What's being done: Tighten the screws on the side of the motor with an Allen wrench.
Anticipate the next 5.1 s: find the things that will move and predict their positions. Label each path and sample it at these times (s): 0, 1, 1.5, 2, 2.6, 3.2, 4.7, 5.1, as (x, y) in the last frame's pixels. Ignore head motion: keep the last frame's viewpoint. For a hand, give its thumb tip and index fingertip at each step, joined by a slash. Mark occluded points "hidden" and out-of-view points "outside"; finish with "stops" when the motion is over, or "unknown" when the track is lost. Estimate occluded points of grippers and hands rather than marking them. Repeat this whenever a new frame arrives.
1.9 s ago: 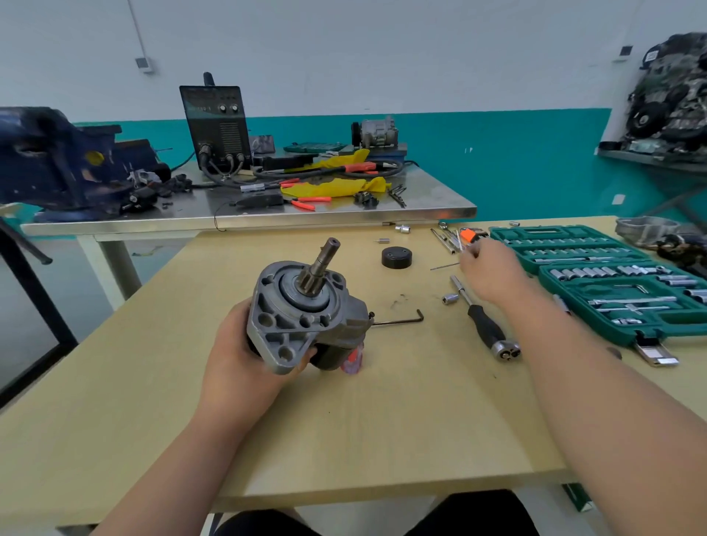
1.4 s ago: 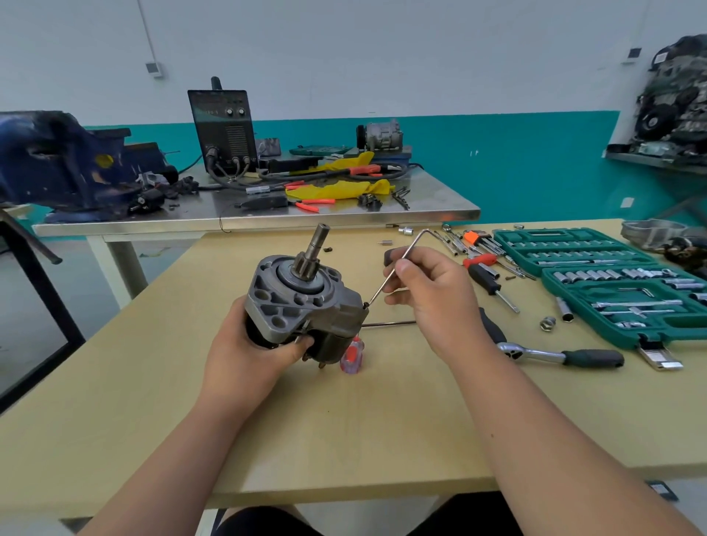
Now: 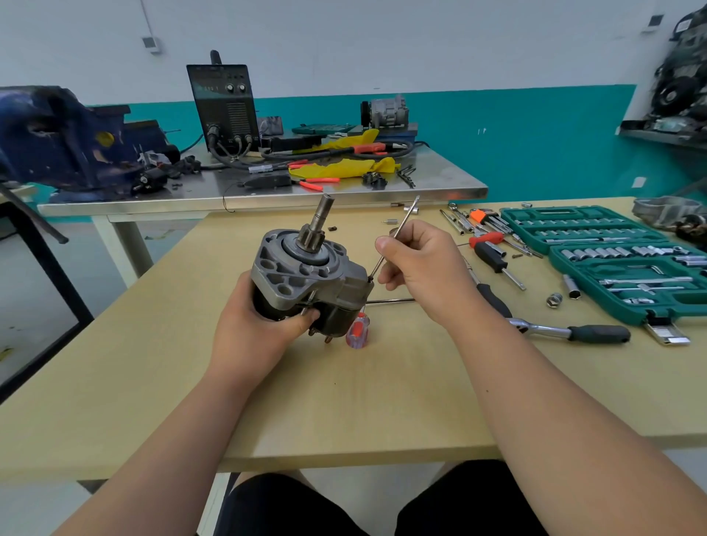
silver Allen wrench: (394, 238) (405, 240) (410, 258) (405, 243) (400, 240) stops
right hand: (378, 240)/(382, 249) (378, 238)/(399, 190) (403, 242)/(389, 240) (405, 227)/(391, 221) (395, 226)/(396, 191) (411, 202)/(395, 181) (417, 204)/(412, 182) (428, 194)/(388, 193)

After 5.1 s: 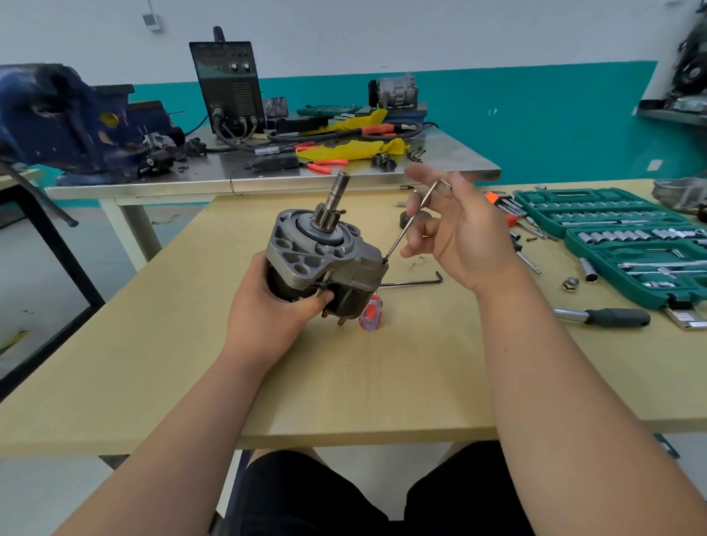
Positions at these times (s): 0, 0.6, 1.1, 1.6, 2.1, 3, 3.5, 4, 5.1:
right hand: (447, 172)/(405, 171) (418, 168)/(399, 172) (412, 189)/(398, 180) (431, 180)/(427, 182) (450, 172)/(411, 167) (428, 173)/(409, 170) (417, 178)/(426, 180) (442, 169)/(401, 164) (431, 179)/(431, 177)

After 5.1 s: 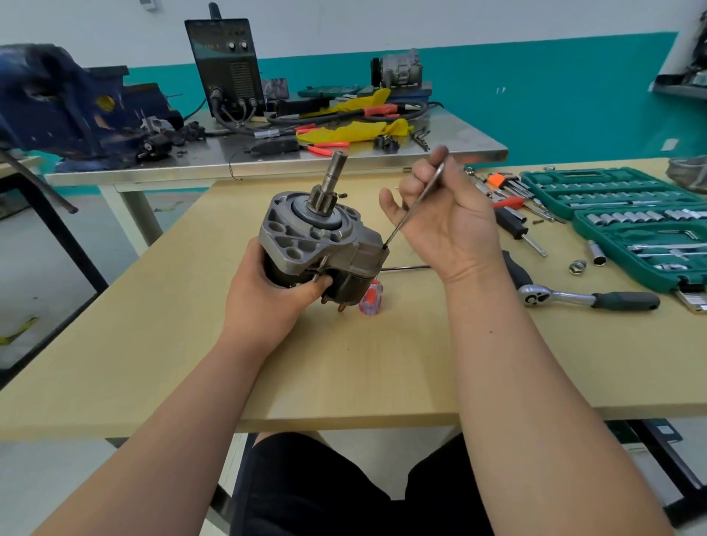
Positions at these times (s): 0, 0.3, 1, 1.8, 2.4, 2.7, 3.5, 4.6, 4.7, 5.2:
silver Allen wrench: (415, 202) (403, 207) (414, 210) (411, 205) (404, 200) (406, 207) (397, 241) (406, 202) (405, 204) (412, 208)
right hand: (433, 158)/(432, 155) (428, 157)/(433, 169) (429, 154)/(430, 174) (424, 164)/(423, 157) (441, 152)/(391, 159) (431, 161)/(409, 171) (429, 157)/(417, 195) (410, 152)/(384, 167) (412, 152)/(384, 153) (424, 151)/(407, 151)

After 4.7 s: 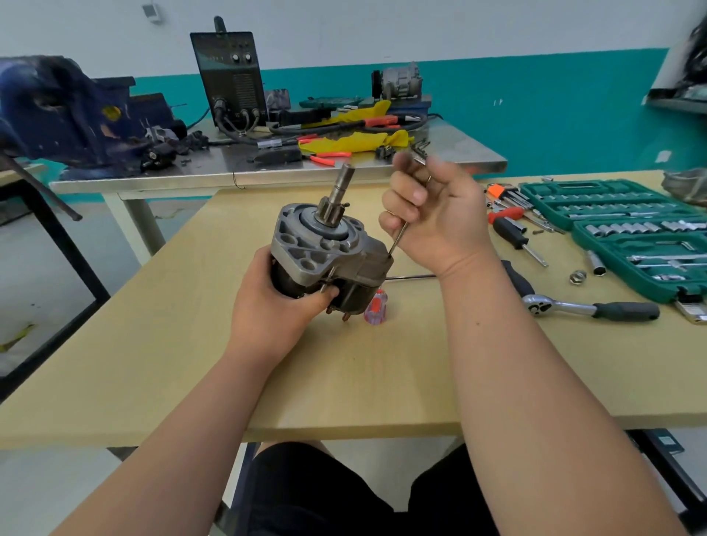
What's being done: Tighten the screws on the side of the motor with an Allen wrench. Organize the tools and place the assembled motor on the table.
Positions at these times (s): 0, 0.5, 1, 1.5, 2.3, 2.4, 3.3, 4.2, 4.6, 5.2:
starter motor: (328, 255) (325, 254) (324, 258) (326, 259) (322, 273) (315, 274) (299, 280) stops
silver Allen wrench: (411, 212) (419, 216) (444, 224) (455, 240) (479, 271) (479, 271) (461, 244) hidden hidden hidden
dark Allen wrench: (411, 276) (411, 276) (411, 276) (411, 276) (411, 276) (411, 276) (448, 262) (449, 239) stops
ratchet wrench: (593, 309) (593, 309) (593, 309) (593, 309) (593, 309) (593, 309) (593, 309) (567, 283) (575, 268) (534, 258)
black-handled socket driver: (516, 279) (516, 279) (516, 279) (516, 279) (516, 279) (516, 279) hidden (489, 262) (499, 245) (495, 260)
left hand: (333, 292)/(300, 249) (333, 289)/(301, 247) (330, 293)/(308, 257) (333, 292)/(305, 251) (342, 281)/(308, 279) (332, 274)/(300, 288) (405, 266)/(410, 262) (479, 259)/(485, 282) (487, 235)/(494, 254) (487, 245)/(472, 256)
right hand: (417, 162)/(392, 163) (430, 162)/(413, 162) (434, 178)/(424, 185) (405, 227)/(400, 231) (372, 257)/(372, 249) (401, 255)/(398, 240) (475, 259)/(468, 255) (477, 286)/(479, 245) (505, 255)/(512, 254) (514, 232)/(506, 214)

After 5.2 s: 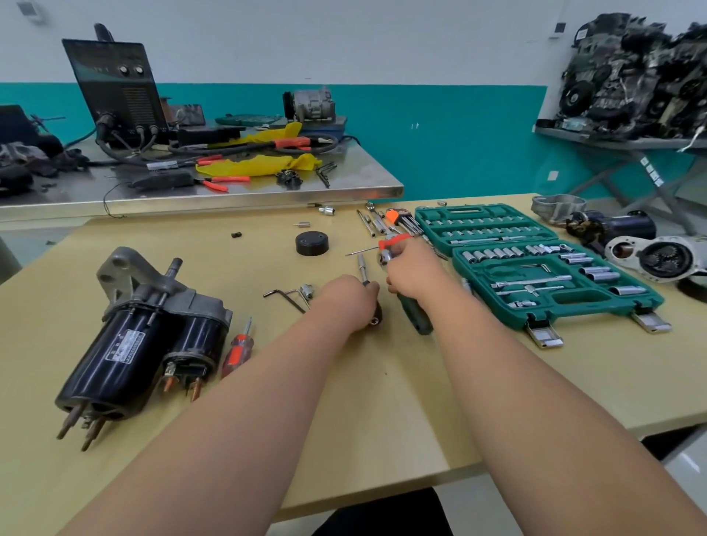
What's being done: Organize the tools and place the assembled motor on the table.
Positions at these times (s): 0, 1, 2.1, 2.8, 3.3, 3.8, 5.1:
starter motor: (141, 338) (141, 338) (141, 338) (174, 315) (223, 287) (211, 296) (204, 275)
dark Allen wrench: (285, 296) (343, 271) hidden hidden (341, 272) stops
ratchet wrench: (404, 293) (386, 274) (376, 256) (381, 268) (384, 275) stops
black-handled socket driver: (370, 296) (375, 282) (364, 256) (371, 270) (375, 280) stops
small chrome socket: (307, 292) (359, 278) hidden hidden hidden hidden hidden
left hand: (363, 280)/(354, 291) (367, 289)/(360, 284) (350, 274)/(349, 274) (159, 332)/(128, 290) (204, 304)/(182, 278) (155, 287)/(166, 315) (198, 278)/(202, 261)
right hand: (391, 265)/(385, 246) (398, 266)/(430, 262) (367, 280)/(358, 263) (322, 258)/(330, 240) unknown

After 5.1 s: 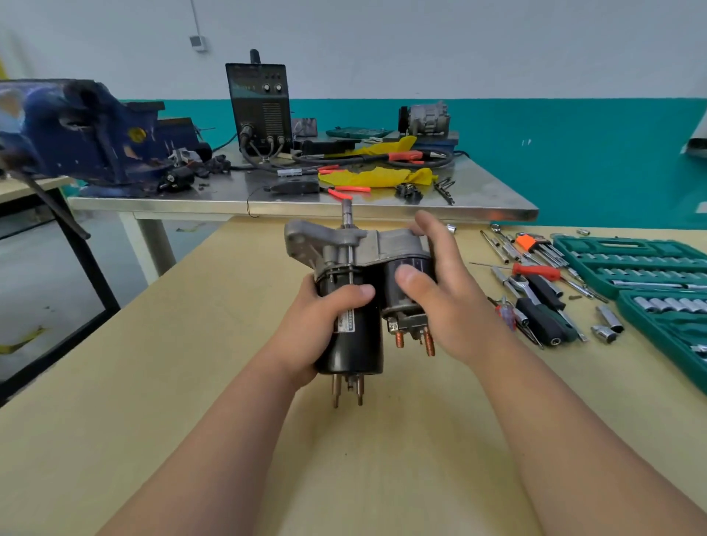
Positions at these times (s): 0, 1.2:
starter motor: (359, 290) (357, 327)
left hand: (374, 296)/(359, 275) (363, 310)/(360, 328)
right hand: (399, 269)/(408, 212) (385, 309)/(387, 278)

